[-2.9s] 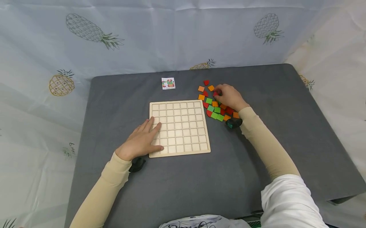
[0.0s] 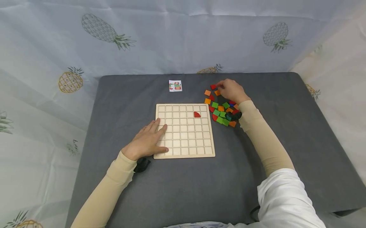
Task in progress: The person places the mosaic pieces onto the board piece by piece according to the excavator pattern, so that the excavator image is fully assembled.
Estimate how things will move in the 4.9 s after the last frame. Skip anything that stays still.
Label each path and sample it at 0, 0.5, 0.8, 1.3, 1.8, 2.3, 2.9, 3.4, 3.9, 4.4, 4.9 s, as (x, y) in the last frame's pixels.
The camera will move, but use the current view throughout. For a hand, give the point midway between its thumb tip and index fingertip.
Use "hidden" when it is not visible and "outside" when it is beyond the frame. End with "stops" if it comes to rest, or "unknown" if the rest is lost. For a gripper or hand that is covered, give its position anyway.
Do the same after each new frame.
light orange square tile: (208, 92) (208, 92) (208, 92) (208, 92) (207, 93) (196, 99) (190, 113) stops
right hand: (219, 87) (220, 93) (220, 91) (219, 92) (206, 92) (194, 100) (187, 114) (187, 115) (187, 113) (200, 95) (210, 82)

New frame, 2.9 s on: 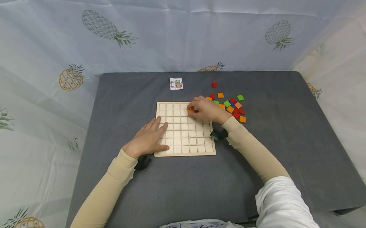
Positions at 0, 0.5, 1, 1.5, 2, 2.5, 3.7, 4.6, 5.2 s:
red quarter-circle tile: (214, 84) (214, 84) (214, 84) (214, 84) (214, 84) (214, 84) (206, 86) (188, 105) (184, 112)
right hand: (188, 113) (187, 113) (188, 112) (201, 93) (211, 80) (215, 81) (206, 83) (189, 104) (183, 111)

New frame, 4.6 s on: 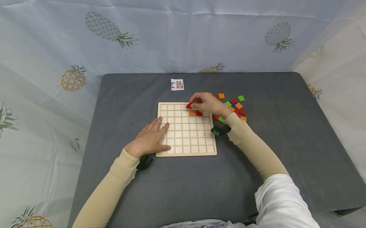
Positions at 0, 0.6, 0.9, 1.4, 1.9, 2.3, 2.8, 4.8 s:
red quarter-circle tile: (189, 106) (185, 113) stops
right hand: (190, 105) (185, 111) (185, 112) (190, 105) (208, 95) (217, 96) (218, 99) (215, 102)

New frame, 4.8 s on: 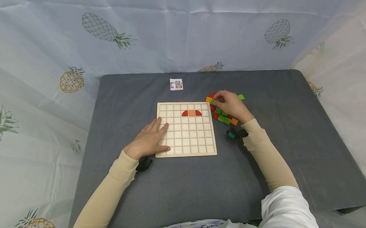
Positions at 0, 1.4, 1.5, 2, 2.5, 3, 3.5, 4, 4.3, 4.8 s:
green square tile: (213, 102) (201, 118) stops
right hand: (214, 102) (201, 115) (200, 116) (198, 117) (199, 118) (205, 116) (221, 112) (225, 111) (225, 111) (222, 109)

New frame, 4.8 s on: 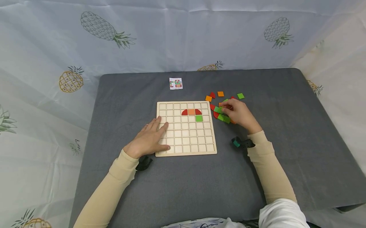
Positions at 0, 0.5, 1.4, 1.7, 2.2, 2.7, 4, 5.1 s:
green square tile: (221, 110) (202, 121) (199, 125) stops
green square tile: (221, 117) (221, 117) (221, 117) (221, 117) (221, 117) (221, 117) (196, 119) (193, 125)
right hand: (221, 108) (203, 119) (198, 124) (199, 123) (216, 109) (222, 116) (195, 120) (193, 126)

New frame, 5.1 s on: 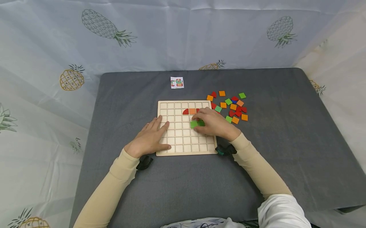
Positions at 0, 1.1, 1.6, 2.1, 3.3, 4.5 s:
green square tile: (229, 119) (228, 119) (228, 117) (216, 111) (186, 124) (186, 125)
right hand: (194, 125) (229, 116) (228, 119) (216, 113) (185, 125) (194, 123)

